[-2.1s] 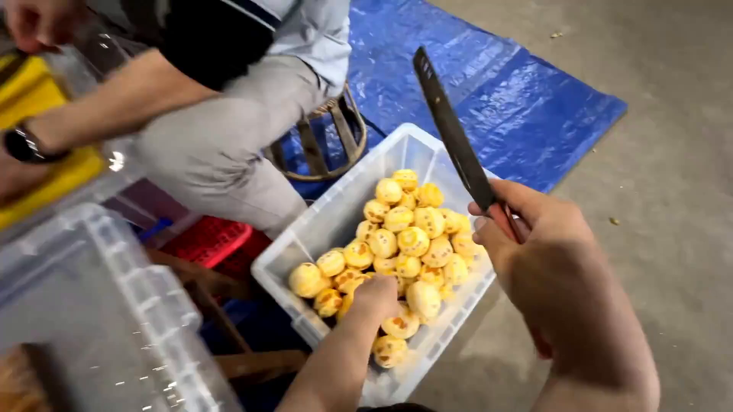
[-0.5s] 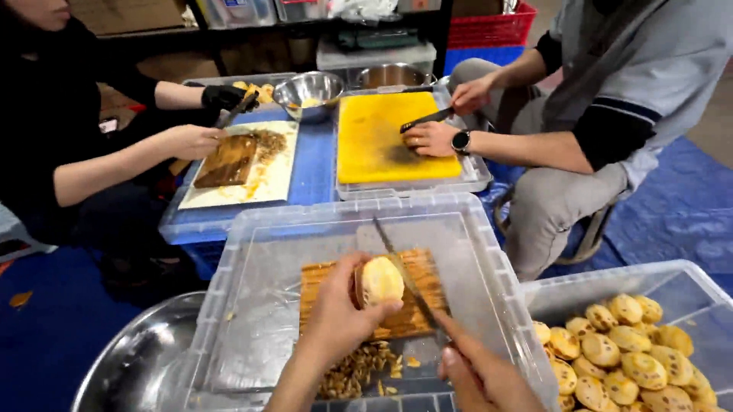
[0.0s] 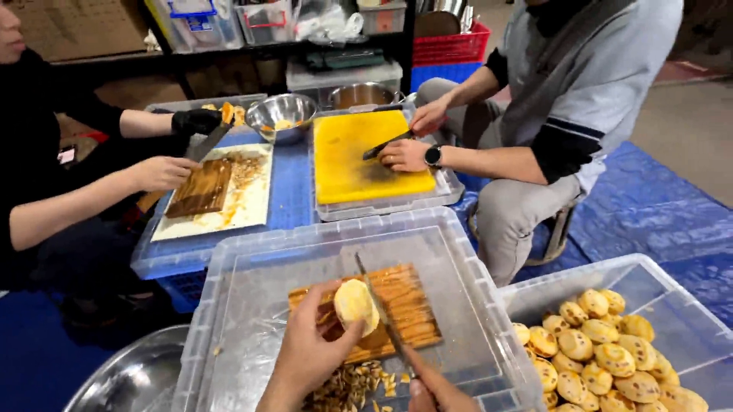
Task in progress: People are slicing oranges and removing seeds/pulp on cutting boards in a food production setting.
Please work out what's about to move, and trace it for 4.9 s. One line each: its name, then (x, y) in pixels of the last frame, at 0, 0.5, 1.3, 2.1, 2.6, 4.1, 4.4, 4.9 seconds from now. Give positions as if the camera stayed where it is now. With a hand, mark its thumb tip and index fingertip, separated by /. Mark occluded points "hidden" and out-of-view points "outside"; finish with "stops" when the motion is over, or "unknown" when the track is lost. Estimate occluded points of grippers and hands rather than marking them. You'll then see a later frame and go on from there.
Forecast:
knife with red handle: (389, 330) (381, 325) (380, 325) (379, 324) (385, 340) (371, 331) (379, 356) (384, 330)
left hand: (362, 321)/(351, 289) (361, 320)/(348, 290) (363, 330)/(353, 304) (354, 320)/(338, 293) (356, 323)/(341, 292) (359, 329)/(348, 293) (357, 323)/(346, 289) (350, 321)/(339, 282)
right hand: (412, 375)/(401, 350) (404, 379)/(399, 350) (388, 360)/(389, 338) (390, 366)/(373, 336) (398, 372)/(379, 367) (377, 361)/(372, 331) (387, 387)/(383, 363) (405, 379)/(405, 348)

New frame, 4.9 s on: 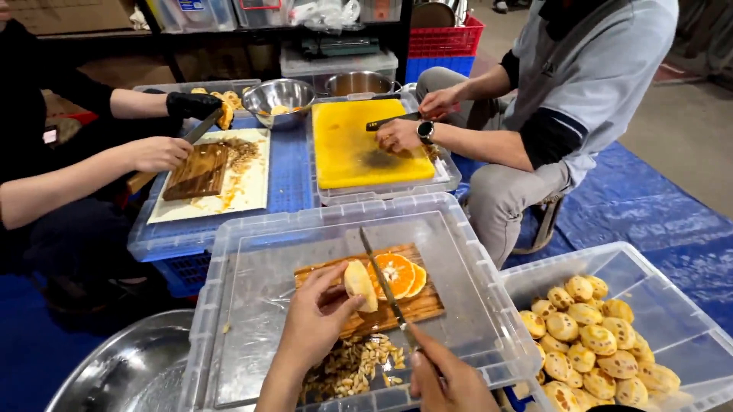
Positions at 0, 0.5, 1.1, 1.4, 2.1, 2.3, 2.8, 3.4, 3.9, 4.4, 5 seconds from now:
knife with red handle: (394, 307) (380, 309) (378, 306) (371, 300) (373, 318) (370, 311) (373, 328) (388, 314) (406, 287) (411, 289) (410, 290)
peeled orange: (359, 286) (359, 284) (358, 285) (360, 286) (359, 289) (360, 289) (353, 288) (321, 295) (321, 276) (333, 280) (337, 285)
left hand: (363, 297)/(349, 261) (363, 294)/(350, 264) (359, 290)/(353, 266) (362, 292)/(356, 271) (357, 297)/(351, 271) (359, 298)/(353, 274) (353, 297)/(347, 273) (317, 297)/(309, 274) (319, 278)/(317, 256) (330, 281)/(331, 258) (328, 282)/(330, 259)
right hand: (416, 351)/(413, 324) (403, 352)/(398, 327) (397, 344)/(392, 314) (379, 330)/(374, 308) (390, 361)/(382, 337) (379, 341)/(374, 319) (389, 355)/(375, 340) (415, 339)/(393, 315) (433, 305)/(440, 312) (446, 307)/(456, 313) (450, 308)/(458, 311)

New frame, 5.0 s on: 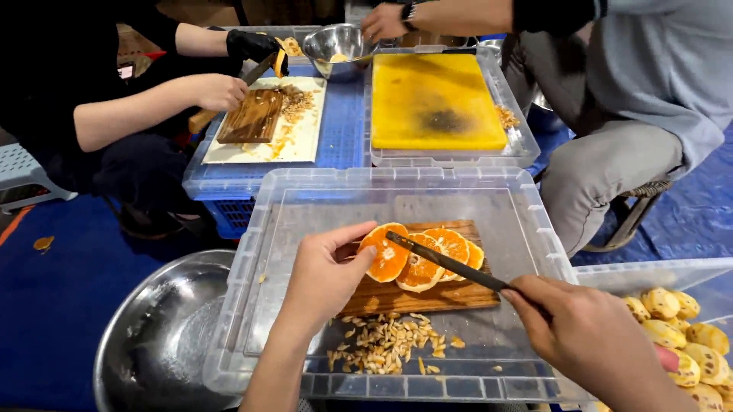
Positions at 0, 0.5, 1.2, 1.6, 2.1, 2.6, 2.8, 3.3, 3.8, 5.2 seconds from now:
knife with red handle: (464, 271) (465, 274) (468, 284) (467, 284) (467, 291) (538, 221) (545, 207) (537, 200) (512, 207) (463, 254)
peeled orange: (385, 253) (384, 258) (379, 244) (380, 244) (380, 245) (363, 226) (372, 188) (412, 123) stops
round orange slice: (419, 265) (419, 265) (419, 265) (419, 265) (419, 265) (419, 265) (419, 265) (419, 265) (419, 265) (397, 261)
left hand: (374, 248)/(378, 223) (376, 252)/(385, 231) (367, 245)/(369, 223) (374, 249)/(376, 219) (375, 247)/(375, 220) (355, 229)/(348, 207) (366, 187)/(354, 176) (398, 123)/(391, 118) (447, 253)/(418, 205) (414, 280)/(394, 229)
right hand: (510, 299)/(518, 304) (509, 300)/(513, 302) (513, 309)/(524, 315) (513, 308)/(520, 310) (513, 313)/(518, 314) (564, 249)/(565, 272) (569, 233)/(563, 245) (552, 232)/(553, 217) (528, 242)/(521, 232) (491, 304)/(481, 273)

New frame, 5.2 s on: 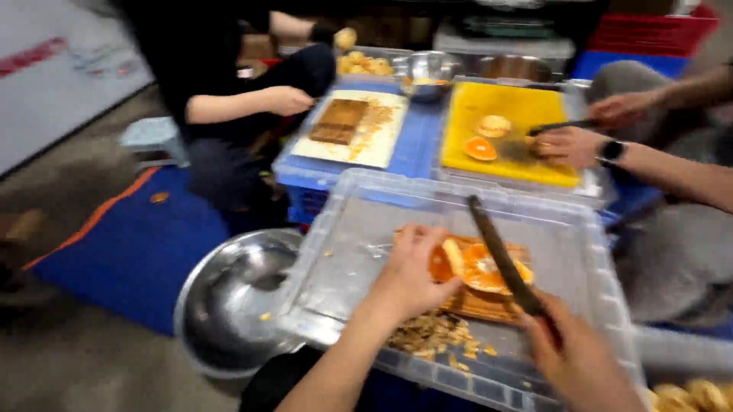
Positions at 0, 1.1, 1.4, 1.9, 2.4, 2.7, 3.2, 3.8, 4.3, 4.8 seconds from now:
knife with red handle: (510, 272) (493, 268) (518, 281) (528, 300) (523, 302) (518, 302) (516, 300) (515, 296) (515, 286) (506, 287)
round orange slice: (446, 262) (447, 257) (448, 259) (439, 256) (438, 257) (431, 261) (433, 265) (438, 253) (435, 246) (431, 248)
left hand: (459, 280)/(448, 233) (461, 274)/(450, 231) (442, 247)/(445, 235) (431, 240)/(437, 231) (430, 242)/(435, 234) (431, 242)/(434, 240) (436, 245)/(427, 244) (437, 239)/(429, 237) (431, 231)/(424, 231) (426, 231)/(430, 228)
right hand: (529, 324)/(525, 294) (507, 310)/(513, 297) (556, 323)/(552, 303) (567, 325)/(566, 326) (566, 328)/(564, 327) (558, 329)/(557, 330) (555, 327)/(554, 329) (552, 317)/(554, 315) (552, 312)/(554, 308) (541, 311)/(538, 308)

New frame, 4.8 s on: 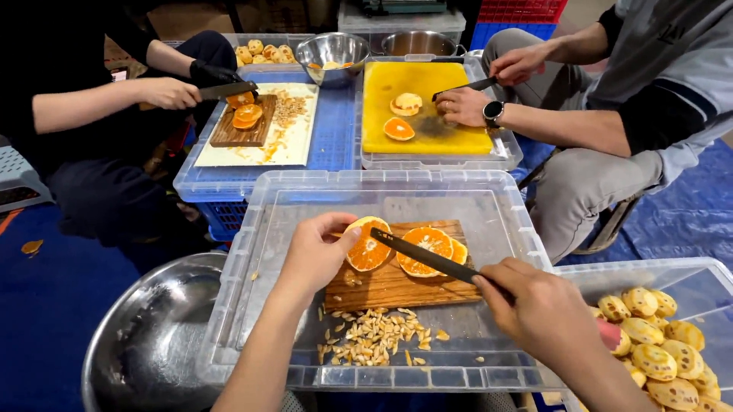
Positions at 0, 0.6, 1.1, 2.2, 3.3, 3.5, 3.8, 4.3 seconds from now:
knife with red handle: (447, 267) (448, 262) (454, 266) (449, 276) (456, 277) stops
round orange slice: (368, 244) (371, 247) (373, 247) (374, 252) (376, 255) (376, 255) (376, 256) (370, 256)
left hand: (358, 228)/(362, 223) (363, 232)/(368, 227) (363, 232)/(368, 228) (366, 235)/(373, 233) (370, 241)/(368, 239) (373, 240)/(371, 238) (369, 241)/(370, 238) (359, 245)/(366, 235)
right hand: (482, 283)/(479, 280) (484, 279)/(482, 276) (491, 282)/(489, 280) (491, 287)/(487, 283) (492, 294)/(493, 295) (491, 297)/(492, 299) (490, 298)/(492, 296) (498, 294)/(495, 290)

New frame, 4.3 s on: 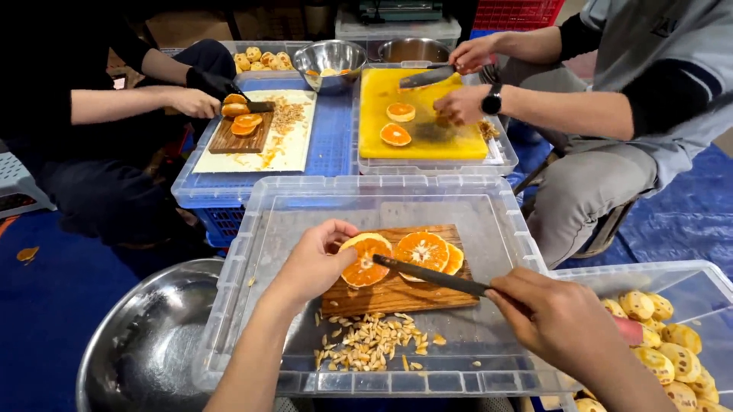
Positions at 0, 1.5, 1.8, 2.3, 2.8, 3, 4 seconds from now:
knife with red handle: (452, 282) (446, 289) (440, 287) (440, 289) (440, 289) (439, 290) (444, 300)
round orange slice: (365, 260) (351, 248) (350, 248) (350, 246) (353, 245) (354, 246) (364, 240)
left hand: (355, 249)/(361, 239) (348, 240)/(349, 244) (344, 238)/(349, 240) (341, 235)/(347, 236) (345, 234)/(351, 232) (346, 236)/(353, 234) (359, 233)/(364, 228)
right hand: (493, 297)/(490, 293) (473, 303)/(472, 305) (466, 303)/(472, 304) (474, 307)/(474, 304) (474, 309)/(474, 305) (475, 309)/(475, 305) (469, 310)/(469, 333)

